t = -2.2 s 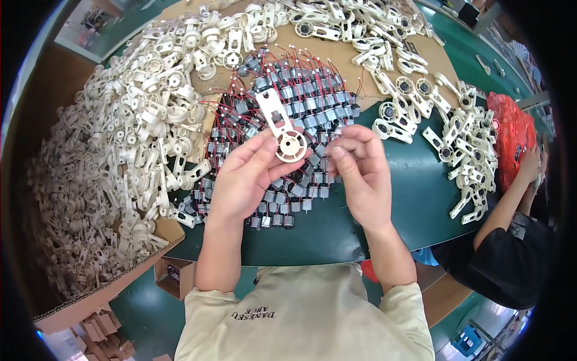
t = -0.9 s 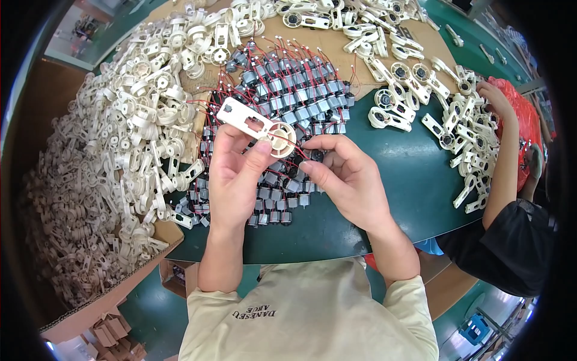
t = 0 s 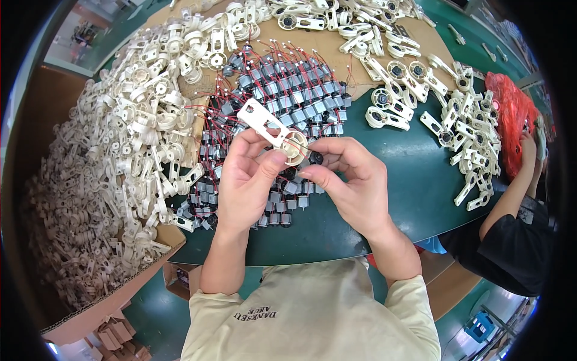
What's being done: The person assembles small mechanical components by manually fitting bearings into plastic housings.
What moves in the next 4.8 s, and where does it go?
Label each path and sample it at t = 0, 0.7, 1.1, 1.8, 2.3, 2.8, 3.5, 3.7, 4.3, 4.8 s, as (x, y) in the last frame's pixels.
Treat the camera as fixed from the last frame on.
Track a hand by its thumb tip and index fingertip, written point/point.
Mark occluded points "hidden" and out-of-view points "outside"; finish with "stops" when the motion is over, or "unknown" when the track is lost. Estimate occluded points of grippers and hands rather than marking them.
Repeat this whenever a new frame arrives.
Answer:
white plastic housing: (273, 131) (292, 131) (289, 129) (279, 132) (303, 132) (310, 133) (307, 129) (304, 129) (312, 134) (307, 131)
small motor with red wires: (315, 158) (309, 155) (299, 156) (289, 157) (312, 153) (318, 155) (315, 152) (314, 151) (319, 159) (317, 151)
left hand: (278, 152)/(272, 130) (292, 160)/(295, 137) (298, 164)/(295, 136) (294, 158)/(295, 136) (305, 168)/(301, 138) (308, 172)/(306, 144) (306, 168)/(304, 141) (303, 167)/(300, 139) (308, 174)/(308, 145) (299, 162)/(300, 139)
right hand: (304, 171)/(312, 146) (312, 165)/(317, 144) (316, 165)/(313, 149) (308, 166)/(308, 143) (313, 152)/(315, 135) (316, 151)/(316, 136) (317, 152)/(309, 134) (320, 150)/(311, 130) (320, 148)/(316, 140) (317, 165)/(317, 131)

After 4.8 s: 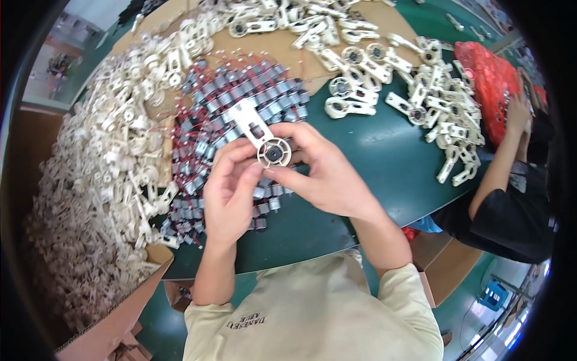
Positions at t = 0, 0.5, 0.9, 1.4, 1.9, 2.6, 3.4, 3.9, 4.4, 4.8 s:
white plastic housing: (261, 135) (395, 59) hidden hidden hidden hidden hidden hidden hidden hidden
white plastic housing: hidden hidden hidden hidden hidden hidden (227, 160) (212, 147) (224, 137) (230, 140)
small motor with red wires: hidden hidden hidden hidden hidden (269, 143) (263, 170) (267, 168) (290, 174) (288, 176)
left hand: (258, 167)/(256, 145) (241, 163)/(239, 140) (239, 163)/(239, 145) (220, 159)/(223, 145) (225, 158)/(225, 147) (156, 195)/(139, 179) (216, 174)/(203, 147) (224, 167)/(219, 138) (219, 163)/(226, 132) (231, 166)/(228, 138)
right hand: (275, 168)/(271, 133) (380, 85)/(405, 67) (350, 94)/(361, 77) (338, 80)/(345, 59) (270, 163)/(275, 139) (269, 142)/(266, 140) (271, 151)/(257, 154) (265, 156)/(260, 149) (264, 167)/(272, 167) (263, 171)/(271, 169)

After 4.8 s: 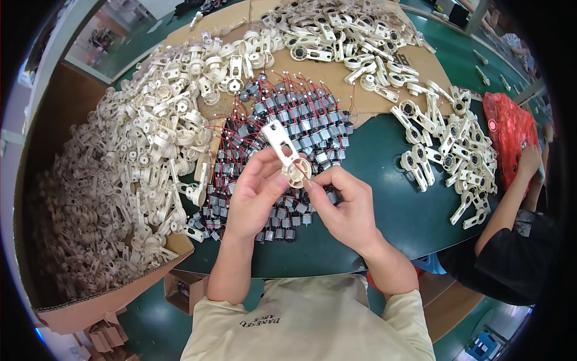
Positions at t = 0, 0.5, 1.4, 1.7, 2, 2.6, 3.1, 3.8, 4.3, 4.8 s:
white plastic housing: (287, 153) (281, 152) (278, 166) (286, 165) (289, 161) (306, 162) (304, 153) (384, 113) hidden hidden
small motor with red wires: (331, 195) (316, 180) (299, 174) (300, 181) (297, 182) (309, 182) (309, 176) (381, 123) hidden hidden
small motor with red wires: hidden hidden hidden hidden hidden hidden hidden hidden (308, 203) (324, 189)
left hand: (284, 176)/(284, 151) (286, 176)/(277, 149) (298, 182)/(297, 157) (303, 189)/(303, 168) (301, 187)/(302, 163) (305, 189)/(303, 169) (302, 186)/(302, 164) (265, 165)/(255, 140) (272, 173)/(270, 159) (198, 190)/(191, 190)
right hand: (310, 186)/(317, 186) (315, 192)/(311, 172) (313, 185)/(313, 171) (313, 185)/(309, 170) (312, 186)/(309, 170) (312, 177)/(314, 167) (310, 177)/(312, 163) (380, 131)/(392, 121) (317, 186)/(314, 188) (328, 170)/(327, 171)

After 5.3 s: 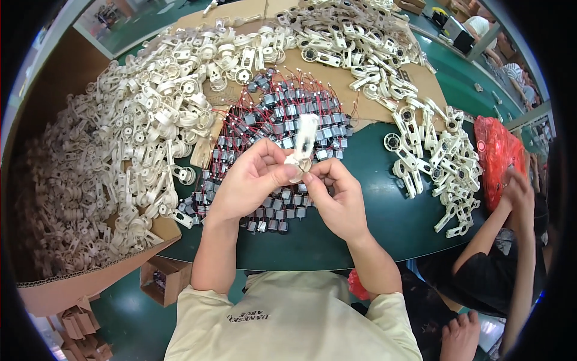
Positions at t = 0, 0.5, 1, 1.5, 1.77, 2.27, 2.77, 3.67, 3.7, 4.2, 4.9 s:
white plastic housing: (304, 147) (297, 149) (274, 136) (291, 143) (296, 145) (280, 151) (295, 149) (303, 149) (303, 148) (314, 144) (386, 152)
small motor with red wires: (328, 190) (328, 189) (309, 182) (307, 164) (308, 165) (290, 169) (296, 171) (306, 171) (305, 170) (316, 168) (392, 143)
left hand: (290, 166)/(286, 156) (294, 174)/(290, 152) (272, 154)/(266, 140) (291, 172)/(287, 146) (294, 174)/(290, 151) (291, 170)/(288, 148) (290, 170)/(294, 151) (297, 177)/(295, 155) (297, 176)/(295, 155) (301, 176)/(295, 156) (193, 176)/(184, 160)
right hand: (305, 179)/(308, 179) (306, 177)/(308, 173) (295, 188)/(297, 170) (300, 172)/(304, 156) (301, 170)/(306, 155) (304, 173)/(301, 154) (302, 168)/(301, 152) (304, 162)/(307, 150) (303, 163)/(306, 150) (306, 165)/(307, 149) (277, 193)/(273, 179)

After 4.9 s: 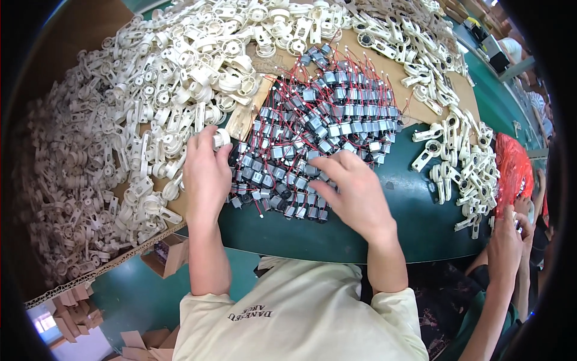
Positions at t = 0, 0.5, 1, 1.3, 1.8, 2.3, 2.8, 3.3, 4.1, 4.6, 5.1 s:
white plastic housing: (219, 139) (292, 83) (311, 101) (322, 107) (324, 110) (341, 124) (348, 132) (341, 130) (339, 130) (361, 139) (365, 142)
small motor with red wires: hidden (315, 158) (348, 156) (349, 154) (350, 152) (356, 150) (356, 152) (342, 154) (342, 154) (351, 160) (359, 165)
left hand: (224, 148)/(215, 129) (282, 91)/(286, 79) (290, 111)/(298, 100) (314, 128)/(310, 111) (328, 138)/(318, 110) (339, 161)/(330, 119) (344, 168)/(346, 133) (341, 155)/(343, 131) (345, 153)/(348, 135) (349, 165)/(353, 143) (352, 170)/(355, 147)
right hand: (324, 180)/(323, 165) (315, 178)/(317, 161) (352, 156)/(352, 143) (349, 156)/(352, 142) (348, 159)/(347, 144) (350, 161)/(355, 140) (356, 161)/(360, 147) (355, 161)/(359, 138) (359, 158)/(359, 141) stops

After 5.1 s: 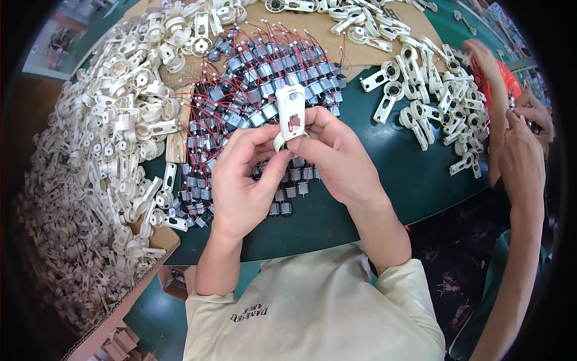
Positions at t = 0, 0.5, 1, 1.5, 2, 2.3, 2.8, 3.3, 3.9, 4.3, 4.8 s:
white plastic housing: (290, 118) (278, 111) (361, 77) hidden hidden hidden hidden hidden hidden hidden hidden
small motor with red wires: (293, 146) (284, 139) (361, 94) hidden hidden hidden hidden hidden hidden hidden hidden
white plastic housing: hidden hidden hidden (134, 136) (209, 126) (265, 127) (261, 117) (237, 125) (224, 115) (261, 127) (235, 124)
small motor with red wires: hidden hidden hidden (286, 140) (298, 156) (308, 146) (312, 152) (304, 149) (279, 146) (283, 138) (255, 141)
left hand: (288, 154)/(281, 128) (273, 151)/(270, 125) (232, 128)/(216, 110) (141, 129)/(130, 130) (189, 127)/(203, 117) (257, 148)/(251, 125) (275, 157)/(264, 121) (245, 143)/(239, 129) (238, 137)/(218, 109) (269, 152)/(257, 124) (260, 146)/(253, 119)
right hand: (292, 139)/(289, 122) (285, 143)/(283, 120) (362, 100)/(364, 88) (293, 147)/(293, 138) (295, 129)/(288, 121) (280, 136)/(279, 133) (287, 133)/(290, 127) (275, 150)/(283, 131) (283, 155)/(282, 132) (284, 153)/(284, 129) (282, 151)/(274, 126)

